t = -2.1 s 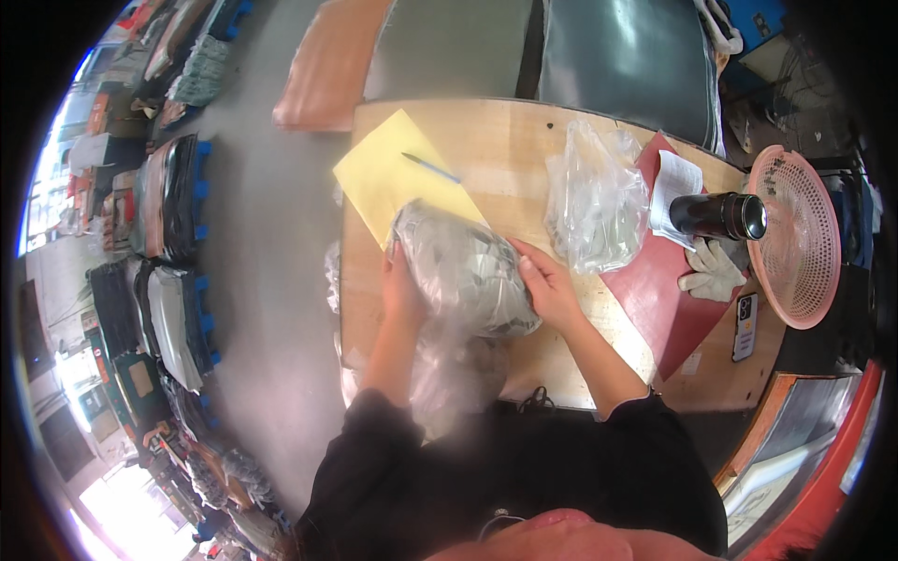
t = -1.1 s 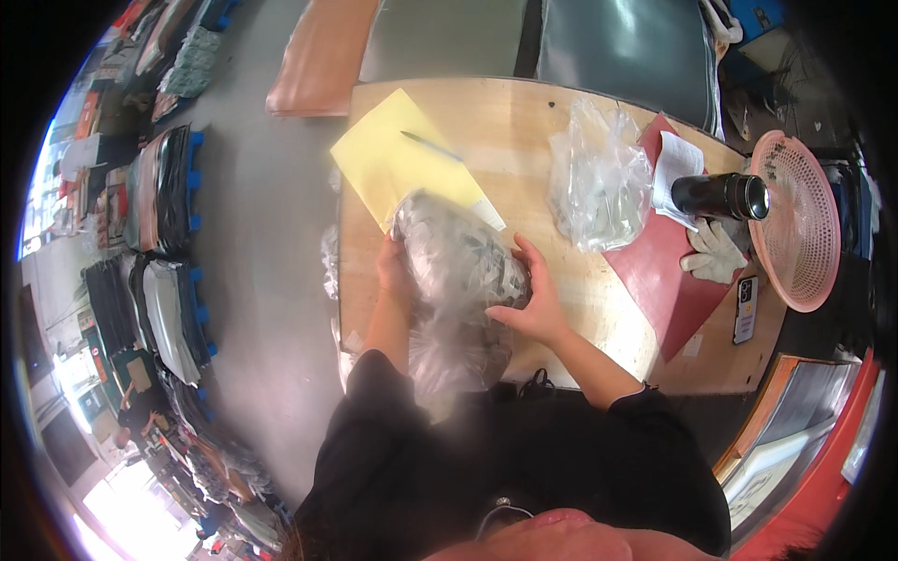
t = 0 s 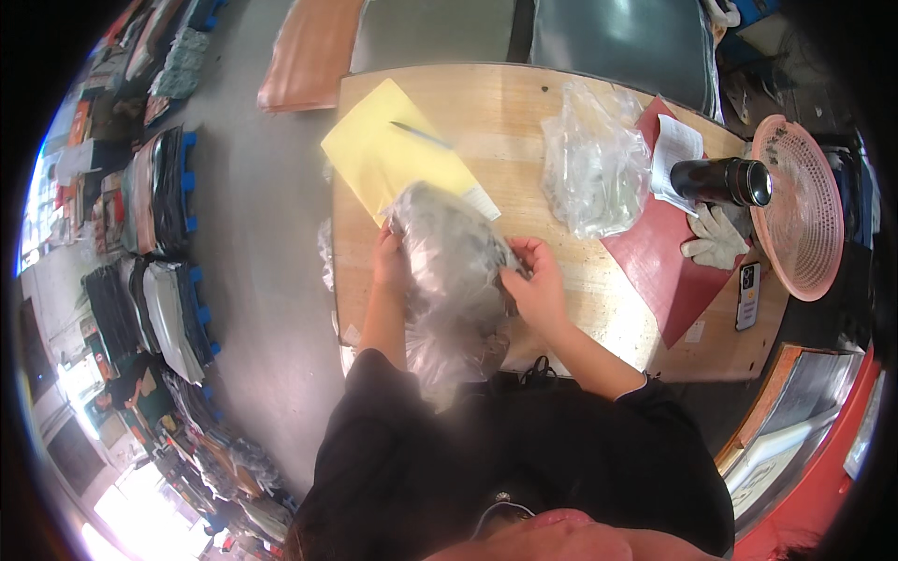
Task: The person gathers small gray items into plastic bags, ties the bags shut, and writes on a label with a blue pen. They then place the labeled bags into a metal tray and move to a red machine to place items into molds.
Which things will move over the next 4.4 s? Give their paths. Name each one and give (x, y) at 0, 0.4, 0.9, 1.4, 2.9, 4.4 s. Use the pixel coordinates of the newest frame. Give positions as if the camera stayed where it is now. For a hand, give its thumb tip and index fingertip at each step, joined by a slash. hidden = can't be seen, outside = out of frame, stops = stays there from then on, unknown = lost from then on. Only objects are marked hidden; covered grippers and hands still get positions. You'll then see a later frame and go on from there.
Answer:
left hand: (405, 237)/(413, 207) (402, 249)/(414, 214) (410, 258)/(414, 224) (407, 255)/(404, 234) (408, 243)/(408, 225) (467, 297)/(457, 292)
right hand: (502, 270)/(510, 244) (511, 243)/(517, 226) (517, 262)/(519, 249) (510, 286)/(523, 248) (498, 251)/(512, 221) (517, 230)/(521, 191)

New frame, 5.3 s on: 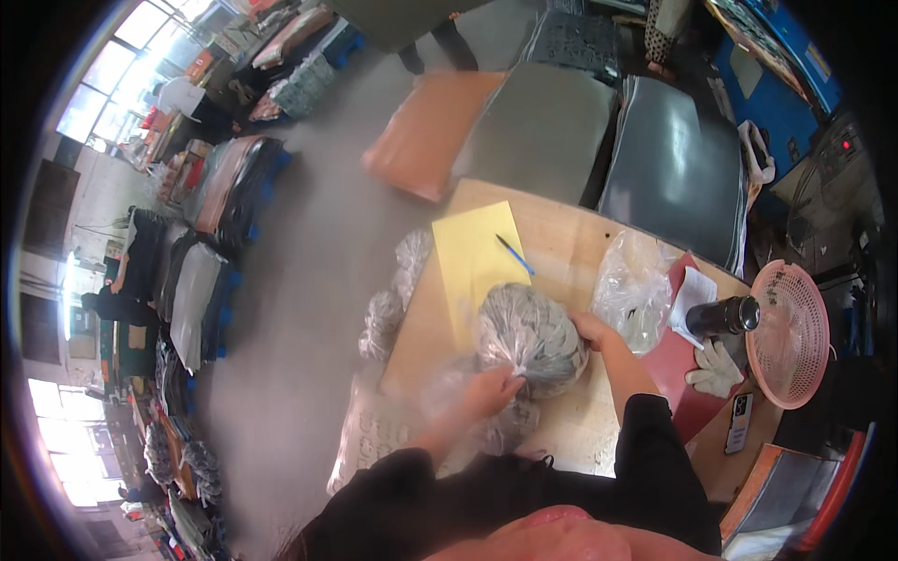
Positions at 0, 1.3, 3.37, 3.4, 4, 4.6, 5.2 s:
tied pair of clear bags of gray pieces: (514, 362) (491, 375) (499, 383) (499, 384) (491, 376) (503, 382) (506, 380)
left hand: (516, 386)/(510, 381) (516, 409)/(513, 397) (518, 352)/(520, 322) (517, 351)/(520, 322) (471, 321)/(462, 305) (499, 345)/(487, 326) (503, 331)/(489, 320)
right hand: (561, 305)/(551, 320) (530, 337)/(543, 335) (542, 357)/(552, 338) (539, 357)/(550, 338) (527, 353)/(542, 338) (546, 367)/(557, 352) (544, 363)/(558, 348)

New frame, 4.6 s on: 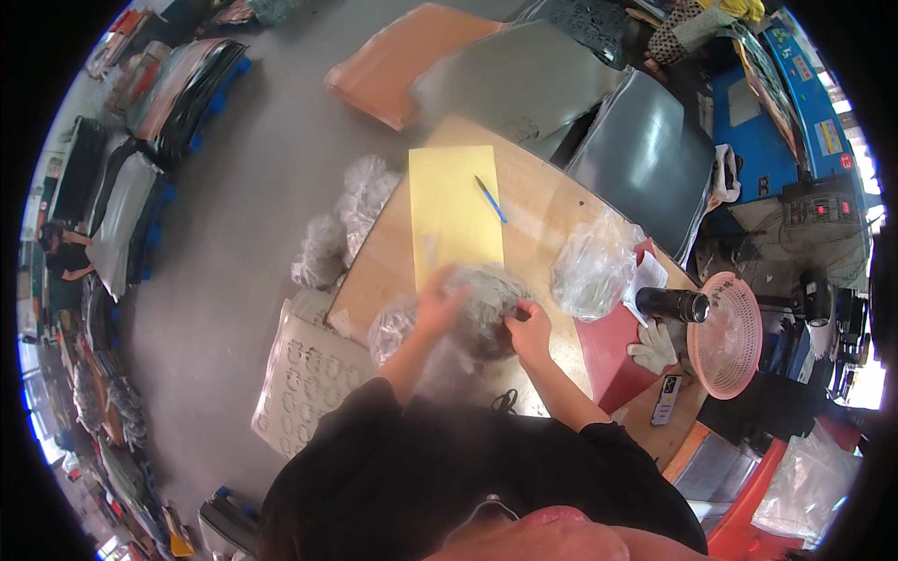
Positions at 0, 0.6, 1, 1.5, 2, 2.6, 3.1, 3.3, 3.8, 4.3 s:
tied pair of clear bags of gray pieces: (460, 325) (464, 324) (467, 321) (466, 312) (467, 314) (464, 304) (461, 306) (461, 305) (466, 322) (484, 311)
left hand: (461, 287)/(450, 266) (469, 274)/(454, 260) (455, 251)/(450, 249) (456, 237)/(451, 242) (464, 254)/(454, 251) (444, 246)/(436, 242) (439, 245)/(449, 242) (443, 248)/(454, 242) (460, 260)/(459, 255) (465, 244)/(471, 256)
right hand: (505, 316)/(516, 303) (505, 311)/(519, 299) (505, 301)/(517, 287) (503, 278)/(515, 277) (513, 290)/(522, 279) (502, 273)/(514, 247) (492, 277)/(509, 279) (494, 279)/(510, 281) (511, 291)/(519, 287) (522, 269)/(517, 273)

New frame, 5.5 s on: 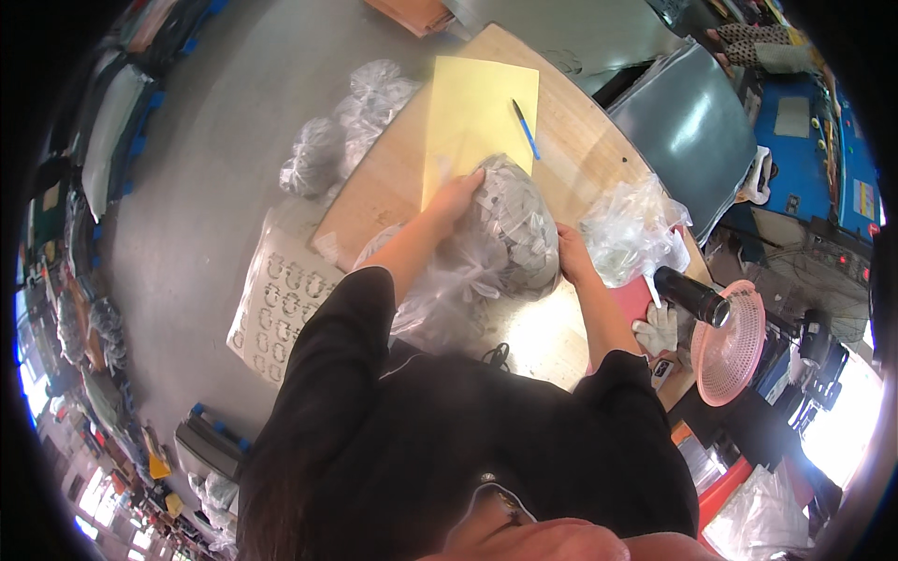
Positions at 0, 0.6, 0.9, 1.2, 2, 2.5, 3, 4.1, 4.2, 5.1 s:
tied pair of clear bags of gray pieces: (484, 257) (483, 262) (475, 258) (469, 256) (499, 242) (476, 244) (470, 246) (465, 242) (458, 249) (441, 264)
left hand: (478, 172)/(486, 185) (481, 169)/(477, 179) (369, 225)/(354, 218) (364, 274)/(384, 274) (448, 321)/(406, 288) (366, 269)/(367, 260) (354, 264)/(376, 262) (355, 261)/(351, 259) (368, 264)/(343, 256) (410, 252)/(405, 262)
right hand: (540, 229)/(531, 225) (545, 216)/(534, 213) (569, 214)/(550, 213) (567, 200)/(542, 206) (576, 203)/(549, 205) (575, 219)/(553, 217) (564, 215)/(547, 216) (570, 222)/(560, 220) (574, 237)/(568, 235) (549, 336)/(547, 334)

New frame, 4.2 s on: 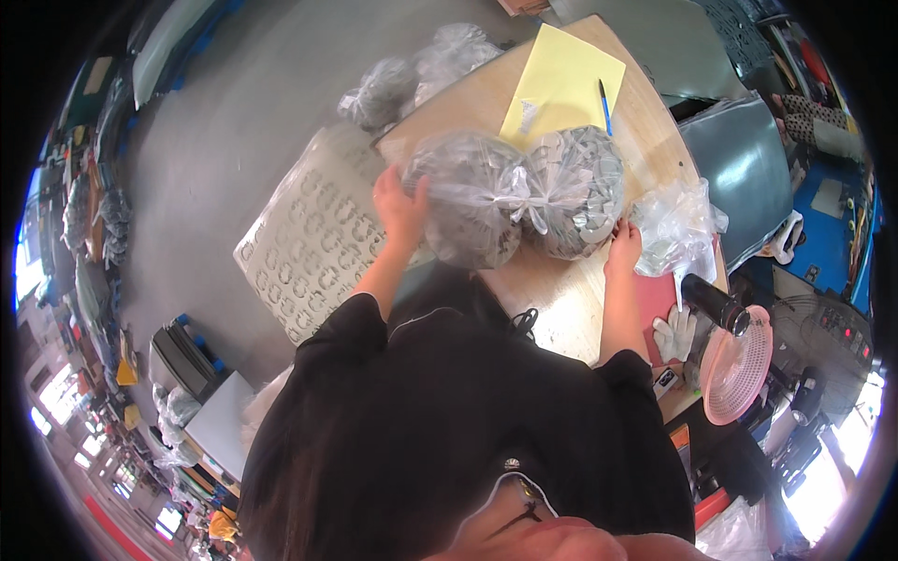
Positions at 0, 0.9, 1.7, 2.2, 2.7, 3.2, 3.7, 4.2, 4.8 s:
tied pair of clear bags of gray pieces: (516, 195) (508, 194) (455, 161) (301, 126) (362, 109) (469, 116) (479, 123) stops
blue pen: (605, 108) (605, 108) (605, 108) (605, 108) (605, 108) (606, 108) (627, 197) (615, 214) (622, 211)
left hand: (431, 178)/(407, 165) (492, 162)/(482, 171) (441, 156)/(438, 165) (288, 128)/(290, 135) (313, 95)/(318, 95) (464, 100)/(453, 104) (560, 229)/(573, 196) (546, 211)/(552, 175) (550, 218)/(557, 181)
right hand: (622, 220)/(615, 218) (575, 311)/(573, 309) (568, 256)/(569, 256) (536, 149)/(539, 147) (577, 230)/(579, 229) (599, 129)/(604, 121) (592, 202)/(605, 193) (586, 198)/(593, 193) (586, 191)/(591, 191)

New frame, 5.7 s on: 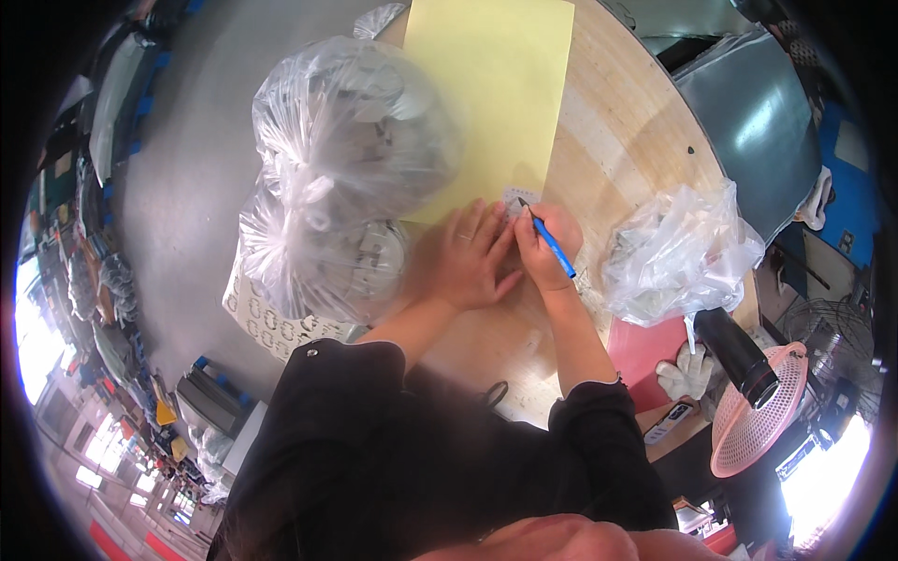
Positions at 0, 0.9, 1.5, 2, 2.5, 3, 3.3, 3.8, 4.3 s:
blue pen: (549, 240) (555, 241) (554, 240) (562, 253) (545, 252) (545, 249) (544, 251) (545, 252) (550, 261)
right hand: (521, 214)/(531, 215) (527, 215)/(536, 217) (528, 214)/(535, 217) (530, 219)/(539, 220) (516, 221)/(521, 226) (515, 222)/(526, 222) (513, 222)/(524, 222) (514, 223)/(526, 224) (512, 226)/(521, 230)

